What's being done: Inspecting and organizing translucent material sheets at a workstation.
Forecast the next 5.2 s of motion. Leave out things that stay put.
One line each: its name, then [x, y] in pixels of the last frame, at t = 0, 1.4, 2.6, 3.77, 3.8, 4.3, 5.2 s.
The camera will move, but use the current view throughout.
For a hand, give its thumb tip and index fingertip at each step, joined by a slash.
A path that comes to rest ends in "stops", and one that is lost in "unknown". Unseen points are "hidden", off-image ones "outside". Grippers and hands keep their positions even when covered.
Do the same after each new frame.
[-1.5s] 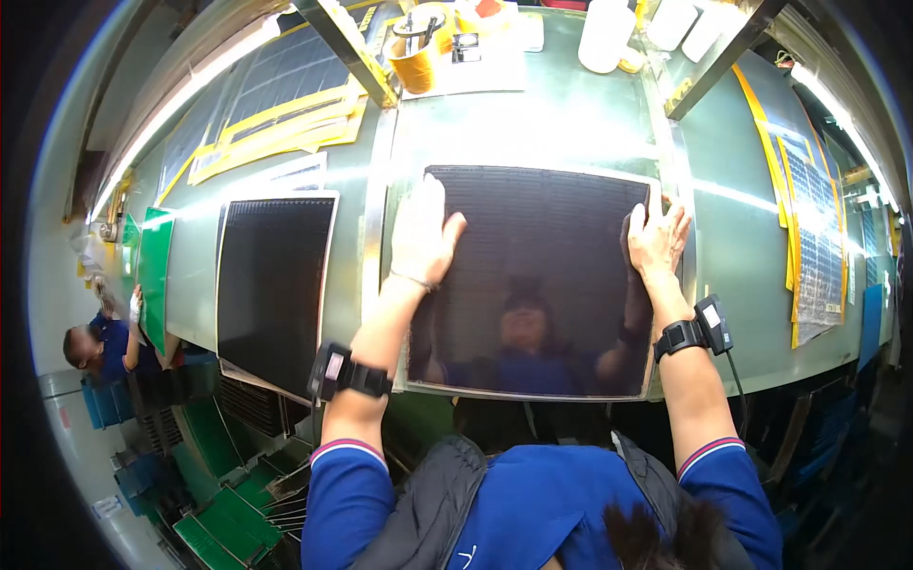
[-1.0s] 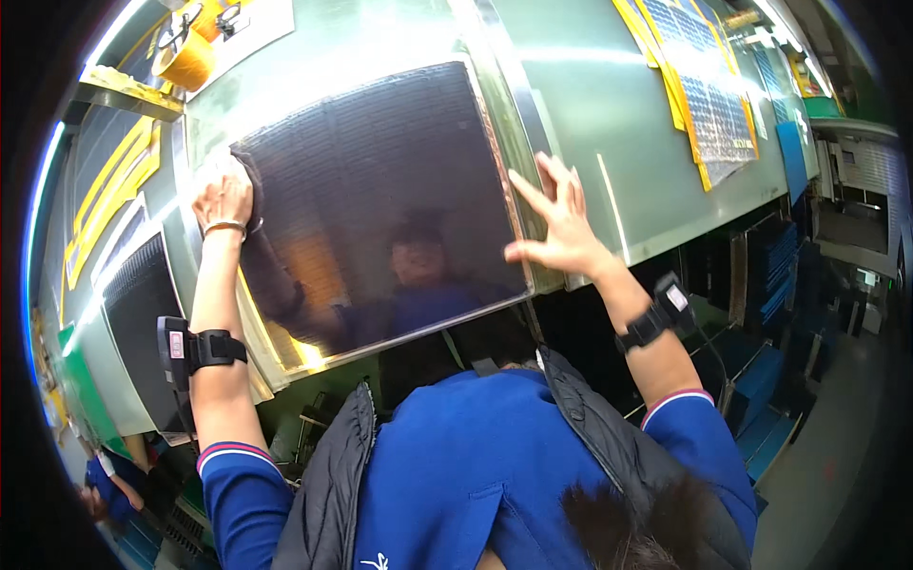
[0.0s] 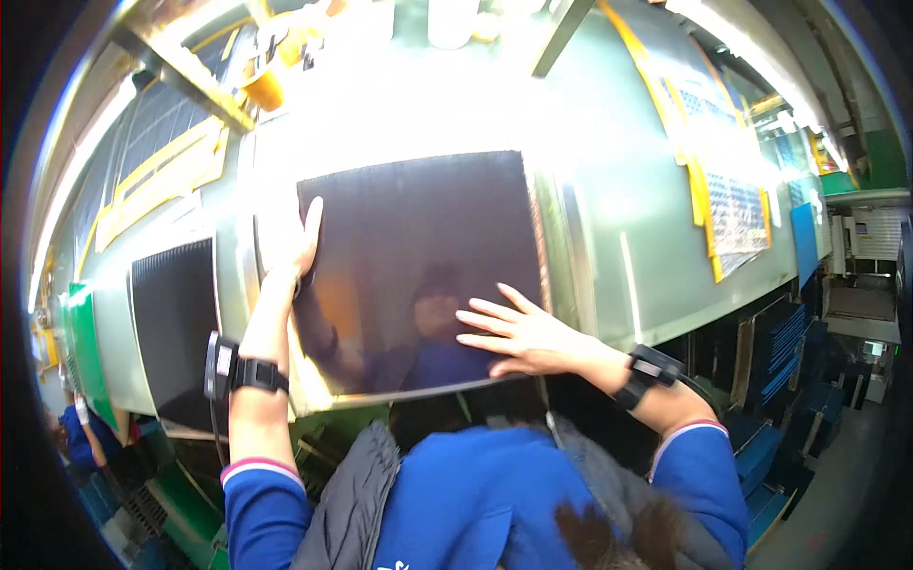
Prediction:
dark glossy panel with pale border: [419, 271] [404, 265] [115, 441] [208, 393] [207, 393] [214, 389] [248, 528]
clear plastic film sheet: [419, 271] [403, 262] [117, 426] [219, 367] [218, 367] [215, 363] [279, 206]
left hand: [312, 205]/[287, 179] [296, 360]/[291, 352] [155, 550]/[147, 542] [250, 474]/[261, 456] [249, 475]/[261, 456] [295, 476]/[268, 457] [290, 568]/[278, 560]
right hand: [502, 377]/[466, 339] [545, 370]/[542, 340] [354, 347]/[348, 303] [300, 483]/[282, 471] [299, 481]/[282, 470] [266, 462]/[267, 456] [319, 105]/[328, 111]

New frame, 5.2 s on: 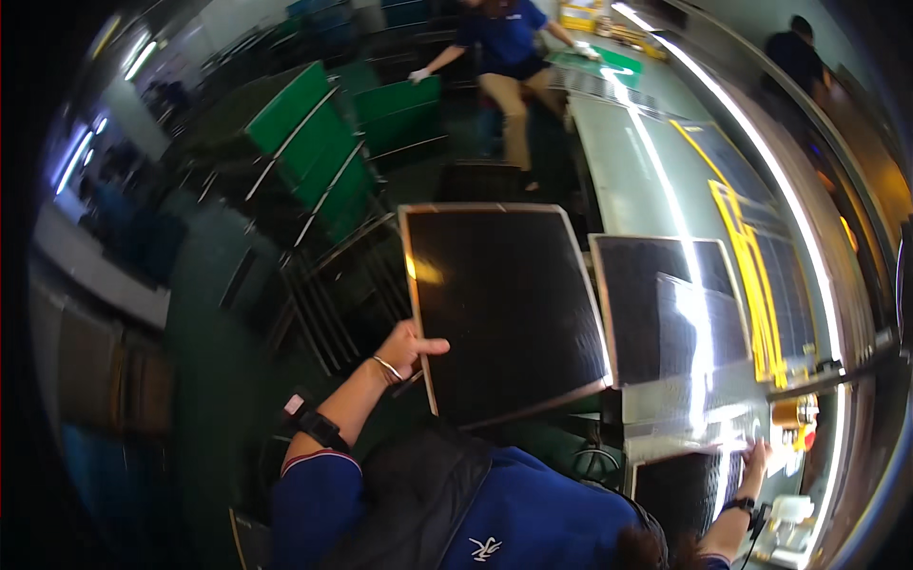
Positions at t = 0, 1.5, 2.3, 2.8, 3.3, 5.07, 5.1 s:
dark glossy panel with pale border: [502, 311] [337, 288] [346, 292] hidden hidden hidden hidden
clear plastic film sheet: [692, 378] [689, 387] [684, 394] [707, 509] [686, 518] [680, 514] [679, 514]
left hand: [447, 347]/[453, 328] [337, 274]/[333, 269] [343, 217]/[323, 210] [643, 496]/[658, 492] [681, 472]/[704, 447] [627, 459]/[669, 460] [627, 460]/[669, 460]
right hand: [761, 436]/[756, 442] [730, 477]/[726, 476] [719, 488]/[714, 486] outside outside [701, 560]/[703, 560] [701, 558]/[705, 559]

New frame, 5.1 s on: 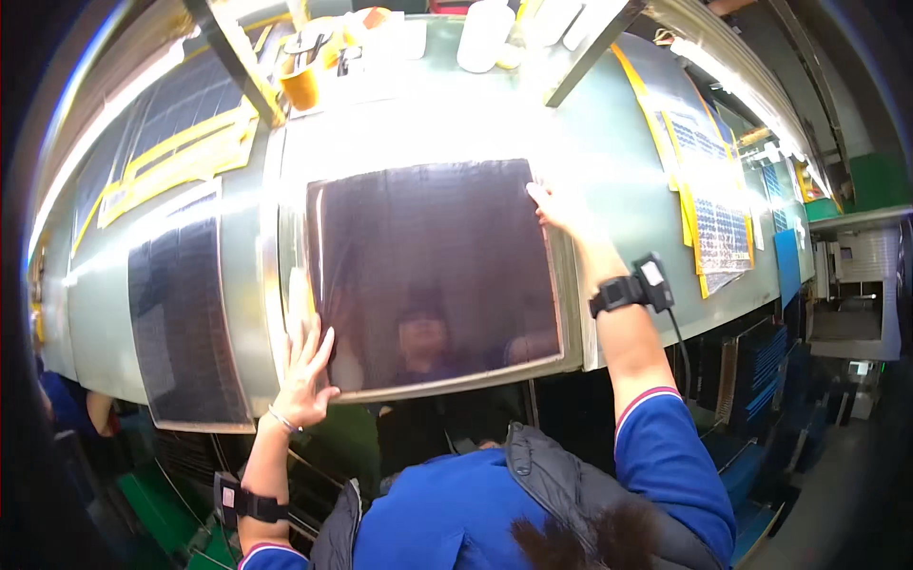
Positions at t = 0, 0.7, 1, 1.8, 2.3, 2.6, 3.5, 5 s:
left hand: [336, 392]/[332, 328] [344, 396]/[333, 330] [338, 394]/[336, 330] [335, 395]/[329, 328] [334, 400]/[328, 331] [336, 400]/[329, 330] [342, 389]/[331, 348] [310, 197]/[308, 184]
right hand: [532, 193]/[539, 178] [535, 166]/[544, 135] [538, 168]/[541, 153] [542, 178]/[543, 168] [530, 172]/[527, 148] [534, 167]/[534, 137] [518, 180]/[524, 155] [549, 359]/[568, 291]

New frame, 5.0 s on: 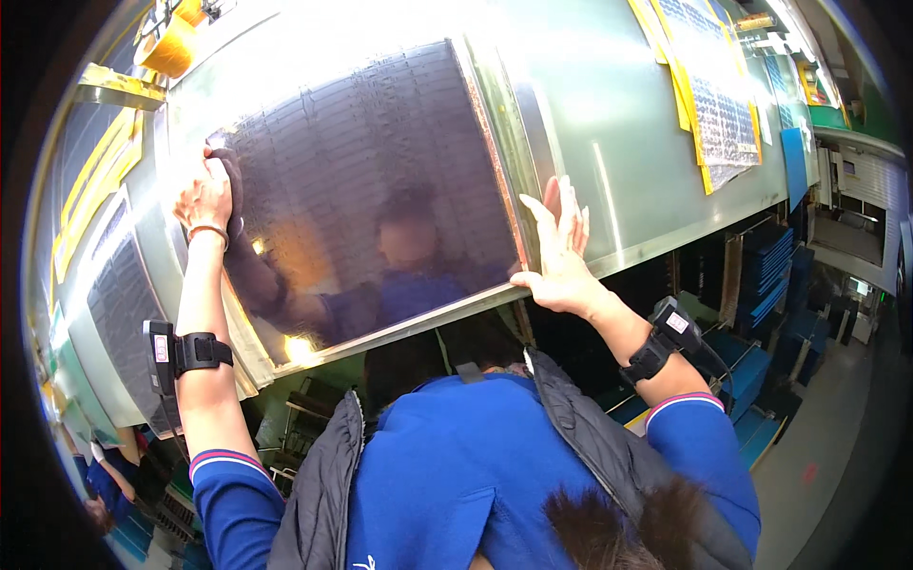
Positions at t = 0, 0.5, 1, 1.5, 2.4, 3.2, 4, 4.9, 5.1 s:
left hand: [207, 160]/[204, 147] [211, 161]/[210, 152] [211, 162]/[208, 152] [205, 164]/[203, 151] [202, 176]/[202, 163] [218, 183]/[203, 161] [319, 386]/[272, 349] unknown
right hand: [516, 280]/[528, 193] [524, 277]/[538, 197] [523, 274]/[539, 212] [431, 234]/[414, 204] [492, 42]/[497, 24] [453, 90]/[471, 43] [513, 326]/[513, 286] unknown

